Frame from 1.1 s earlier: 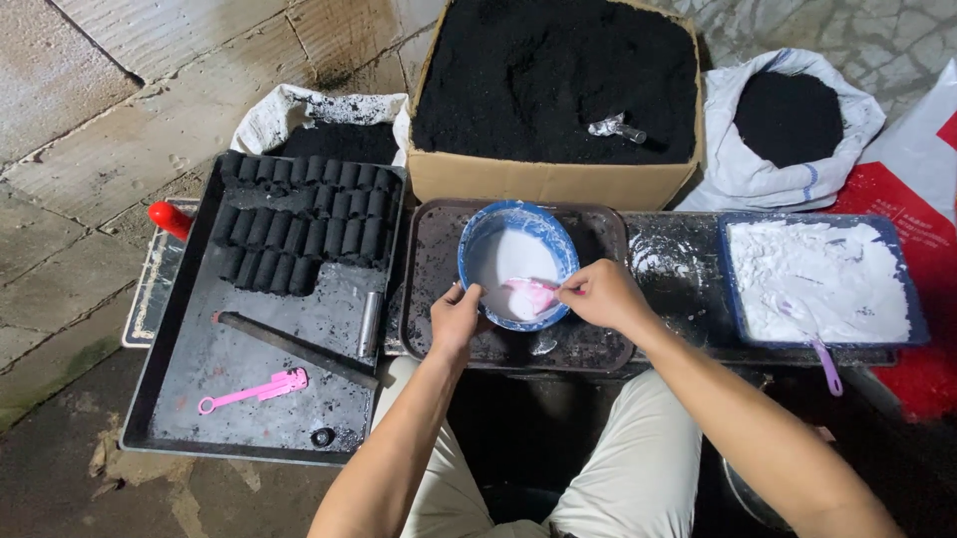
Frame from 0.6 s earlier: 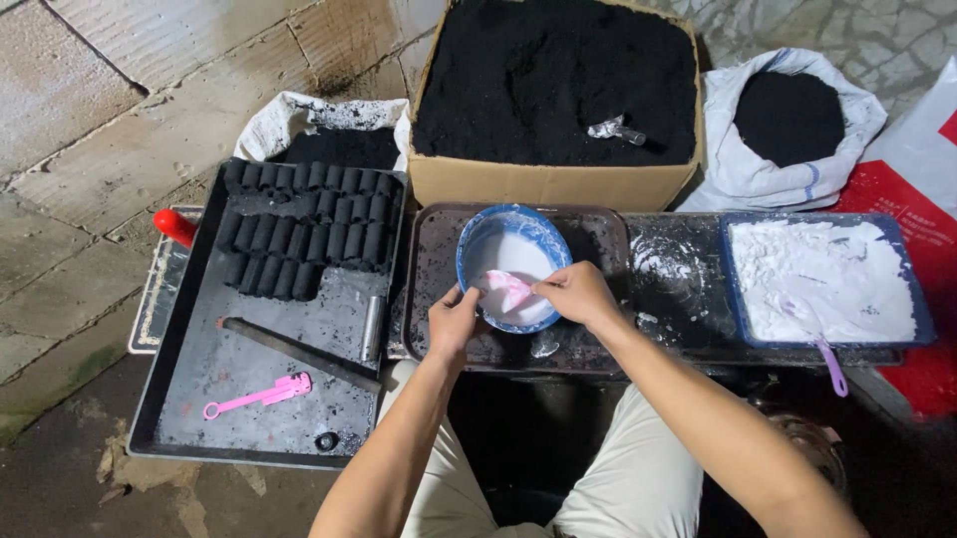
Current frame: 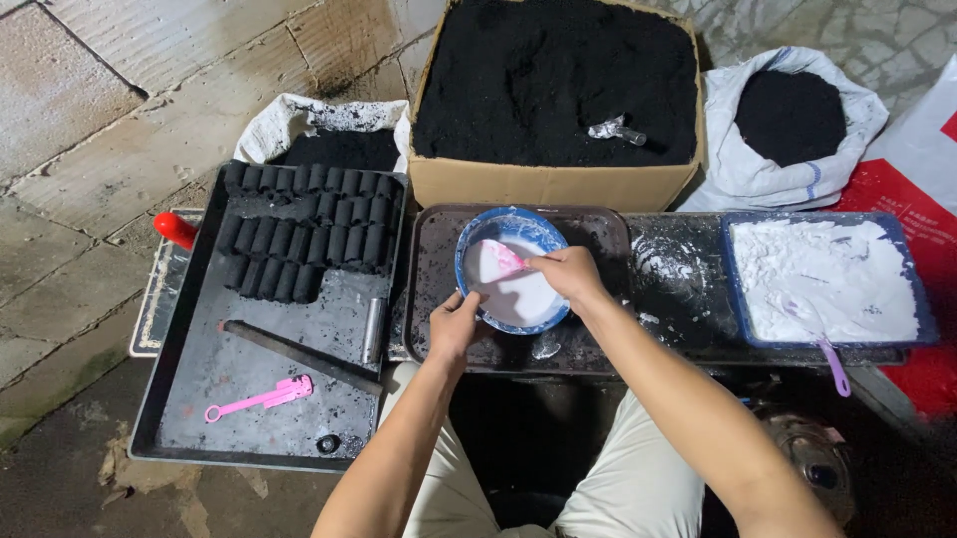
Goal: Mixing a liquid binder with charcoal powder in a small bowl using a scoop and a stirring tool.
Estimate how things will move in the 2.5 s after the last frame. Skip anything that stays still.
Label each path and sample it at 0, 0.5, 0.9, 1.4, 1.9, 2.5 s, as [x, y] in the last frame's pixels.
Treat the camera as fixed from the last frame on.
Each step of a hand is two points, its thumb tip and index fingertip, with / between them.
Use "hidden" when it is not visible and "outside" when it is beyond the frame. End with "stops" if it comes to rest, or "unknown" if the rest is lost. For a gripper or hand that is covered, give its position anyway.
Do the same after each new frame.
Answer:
blue plastic bowl: [513, 269] [501, 254] [473, 244] [454, 234] [446, 231] [445, 227]
pink plastic scoop: [510, 259] [544, 240] [575, 260] [567, 266] [564, 266] [561, 262]
left hand: [491, 294]/[478, 291] [479, 278]/[467, 278] [455, 268]/[441, 269] [440, 265]/[424, 264] [431, 264]/[416, 263] [422, 267]/[420, 258]
right hand: [528, 265]/[537, 267] [573, 250]/[582, 254] [612, 266]/[616, 266] [597, 274]/[602, 270] [586, 281]/[586, 275] [592, 276]/[591, 275]

